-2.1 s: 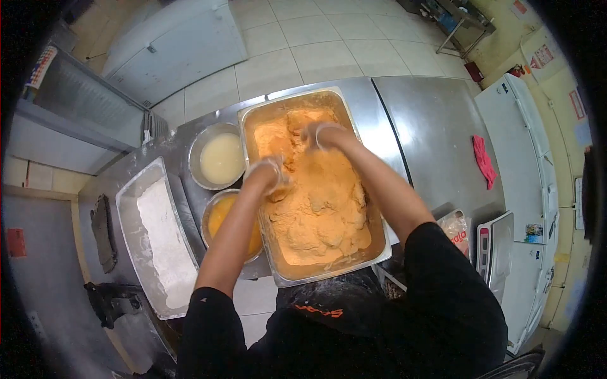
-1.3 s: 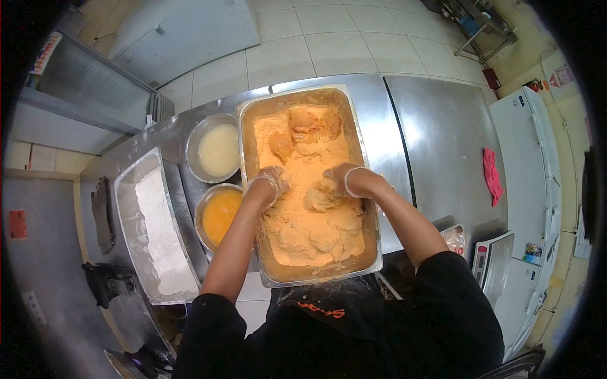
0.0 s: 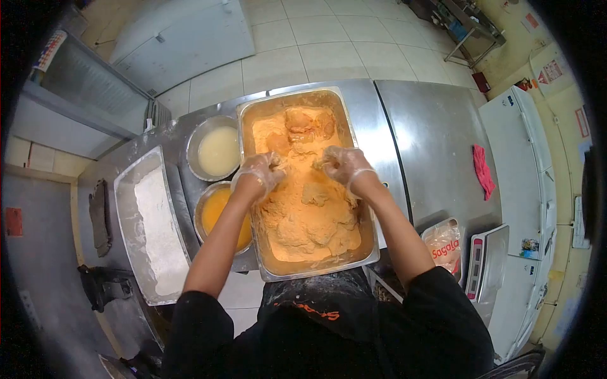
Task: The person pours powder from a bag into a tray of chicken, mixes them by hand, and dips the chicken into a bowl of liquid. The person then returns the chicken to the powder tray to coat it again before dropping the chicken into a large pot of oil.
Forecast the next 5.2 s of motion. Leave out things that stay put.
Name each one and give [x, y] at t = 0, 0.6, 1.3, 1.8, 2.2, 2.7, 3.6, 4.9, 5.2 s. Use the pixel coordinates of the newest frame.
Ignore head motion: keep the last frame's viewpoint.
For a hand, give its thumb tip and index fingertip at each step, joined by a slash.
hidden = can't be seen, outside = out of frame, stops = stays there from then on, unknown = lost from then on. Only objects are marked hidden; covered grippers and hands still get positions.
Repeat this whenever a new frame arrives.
breaded chicken piece: [279, 169] [221, 189] [222, 224] [222, 226] [215, 223] [221, 220] [217, 223] [244, 167] [294, 150]
breaded chicken piece: [323, 165] [259, 194] [242, 220] [236, 219] [230, 217] [234, 221] [234, 219] [274, 129] [278, 127]
left hand: [284, 172]/[277, 165] [203, 196]/[199, 188] [215, 232]/[215, 228] [217, 232]/[212, 228] [204, 231]/[201, 225] [208, 226]/[204, 221] [209, 225]/[205, 220] [227, 150]/[223, 145] [288, 189]/[284, 166]
right hand: [328, 167]/[332, 163] [248, 204]/[253, 194] [230, 230]/[233, 230] [225, 226]/[227, 224] [222, 227]/[224, 223] [226, 230]/[227, 225] [227, 225]/[229, 220] [280, 116]/[274, 108] [320, 172]/[324, 155]

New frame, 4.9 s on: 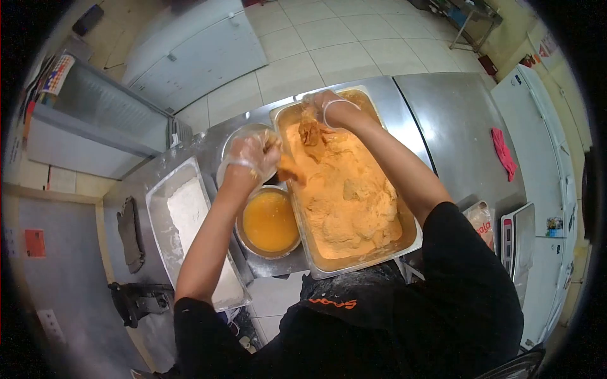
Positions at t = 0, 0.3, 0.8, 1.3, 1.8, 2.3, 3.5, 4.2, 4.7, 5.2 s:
breaded chicken piece: [288, 168] [329, 149] stops
breaded chicken piece: hidden hidden hidden hidden hidden [319, 183] [320, 172] [298, 183] [247, 216] [254, 229]
breaded chicken piece: hidden [356, 190] [364, 185] [361, 186] [357, 186] [353, 187] [350, 172] [346, 179] [268, 213] [280, 218]
left hand: [276, 150]/[270, 146] [330, 187]/[323, 165] [335, 209]/[331, 184] [318, 188]/[322, 171] [321, 194]/[321, 179] [323, 187]/[318, 175] [323, 176]/[314, 170] [290, 185]/[283, 177] [247, 221]/[244, 217] [263, 240]/[262, 239]
right hand: [319, 116]/[312, 109] [357, 168]/[358, 152] [370, 200]/[356, 179] [361, 184]/[354, 157] [355, 183]/[354, 171] [363, 182]/[348, 170] [355, 170]/[356, 165] [344, 175]/[344, 172] [265, 219]/[269, 217] [276, 233]/[280, 233]

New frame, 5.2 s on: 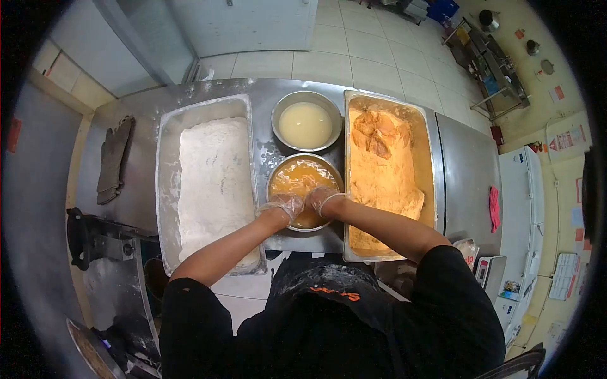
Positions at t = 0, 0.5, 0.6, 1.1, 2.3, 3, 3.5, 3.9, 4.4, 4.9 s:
breaded chicken piece: [294, 193] [299, 191] [299, 189] [317, 176] [380, 151] stops
breaded chicken piece: [310, 192] [309, 189] [312, 185] [322, 186] [400, 140] stops
breaded chicken piece: hidden hidden hidden hidden [390, 192] [388, 188] [389, 188] [391, 188] [389, 177] [406, 184]
left hand: [298, 207]/[295, 206] [301, 201]/[295, 198] [298, 196]/[291, 193] [322, 179]/[312, 177] [375, 191]/[365, 170] [383, 184]/[378, 171] [378, 180]/[375, 170] [378, 183]/[374, 169] [375, 184]/[371, 174] [388, 181]/[381, 171]
right hand: [313, 205]/[315, 206] [316, 193]/[314, 192] [321, 186]/[319, 184] [352, 174]/[347, 171] [404, 195]/[395, 171] [399, 189]/[397, 176] [401, 184]/[407, 176] [397, 197]/[410, 182] [397, 183]/[404, 179] [417, 186]/[419, 180]

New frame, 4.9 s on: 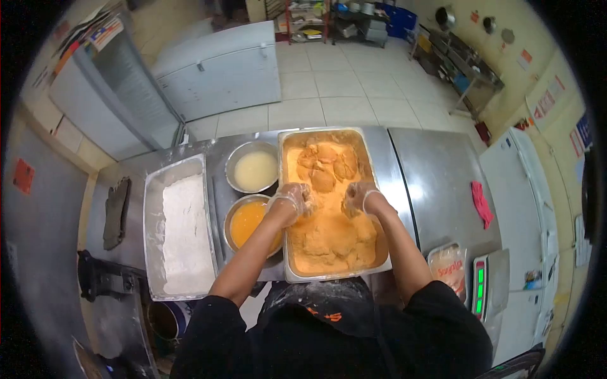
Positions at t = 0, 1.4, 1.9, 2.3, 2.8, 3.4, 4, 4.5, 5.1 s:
breaded chicken piece: [308, 202] [247, 230] [244, 216] [322, 184] [315, 188] stops
breaded chicken piece: [349, 204] [264, 231] [266, 217] [338, 169] stops
breaded chicken piece: hidden hidden hidden hidden hidden [361, 233] [359, 240] [356, 237] [358, 195]
left hand: [309, 202]/[303, 195] [242, 234]/[241, 231] [243, 213]/[239, 210] [304, 186]/[303, 179] [329, 230]/[315, 222] [335, 222]/[314, 211] [335, 239]/[335, 216] [330, 245]/[316, 221] [357, 252]/[355, 222]
right hand: [349, 202]/[352, 195] [258, 230]/[257, 228] [273, 206]/[271, 202] [351, 165]/[344, 158] [351, 254]/[346, 234] [365, 237]/[360, 231] [365, 249]/[361, 235] [354, 245]/[358, 230] [349, 203]/[355, 191]

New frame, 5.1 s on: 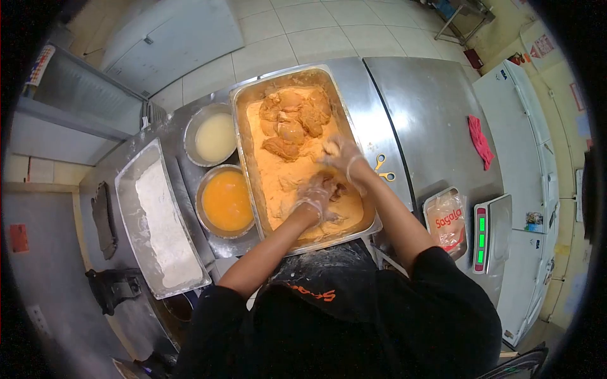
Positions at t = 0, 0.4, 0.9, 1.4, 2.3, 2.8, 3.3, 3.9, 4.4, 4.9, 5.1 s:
breaded chicken piece: [327, 194] [303, 204] [284, 191] hidden hidden hidden [294, 196] [288, 188] [282, 194] [216, 199] [203, 204]
breaded chicken piece: [331, 149] [324, 165] hidden hidden hidden hidden [330, 177] [325, 158] [327, 168] [259, 177] [230, 189]
left hand: [339, 215]/[333, 179] [328, 186]/[310, 186] [290, 193]/[282, 182] [285, 189]/[284, 169] [279, 201]/[279, 189] [288, 206]/[286, 197] [303, 198]/[295, 176] [294, 193]/[286, 171] [281, 191]/[274, 185] [206, 204]/[205, 201] [203, 204]/[199, 204]
right hand: [321, 161]/[327, 144] [328, 182]/[310, 157] [331, 188]/[316, 167] [333, 167]/[322, 153] [321, 179]/[322, 165] [332, 197]/[320, 183] [325, 188]/[329, 167] [326, 152]/[338, 144] [327, 171]/[333, 165] [246, 195]/[247, 183] [220, 200]/[220, 198]

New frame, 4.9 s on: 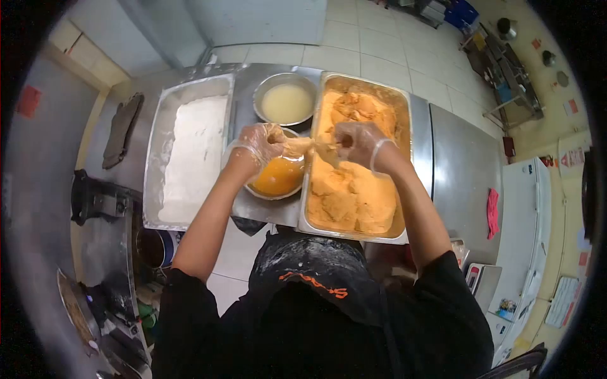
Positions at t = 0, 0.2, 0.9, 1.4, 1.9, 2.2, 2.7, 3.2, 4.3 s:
breaded chicken piece: [295, 146] [262, 150] [259, 170] [254, 159] [359, 130] [369, 143] stops
breaded chicken piece: [327, 152] [281, 153] [283, 172] [275, 156] [365, 109] [369, 116] stops
breaded chicken piece: hidden hidden hidden hidden hidden hidden hidden [340, 178] [349, 168]
breaded chicken piece: hidden hidden hidden hidden hidden hidden hidden [366, 185] [379, 183]
left hand: [280, 146]/[280, 144] [260, 151]/[255, 149] [260, 179]/[259, 179] [256, 161]/[250, 157] [338, 118]/[333, 112] [353, 172]/[337, 150] [341, 181]/[336, 164] [342, 179]/[341, 167] [348, 171]/[343, 160]
right hand: [337, 152]/[342, 144] [285, 153]/[285, 151] [280, 179]/[281, 179] [279, 152]/[284, 146] [388, 112]/[390, 105] [353, 191]/[362, 176] [361, 196]/[363, 182] [371, 197]/[369, 179] [380, 187]/[386, 180]

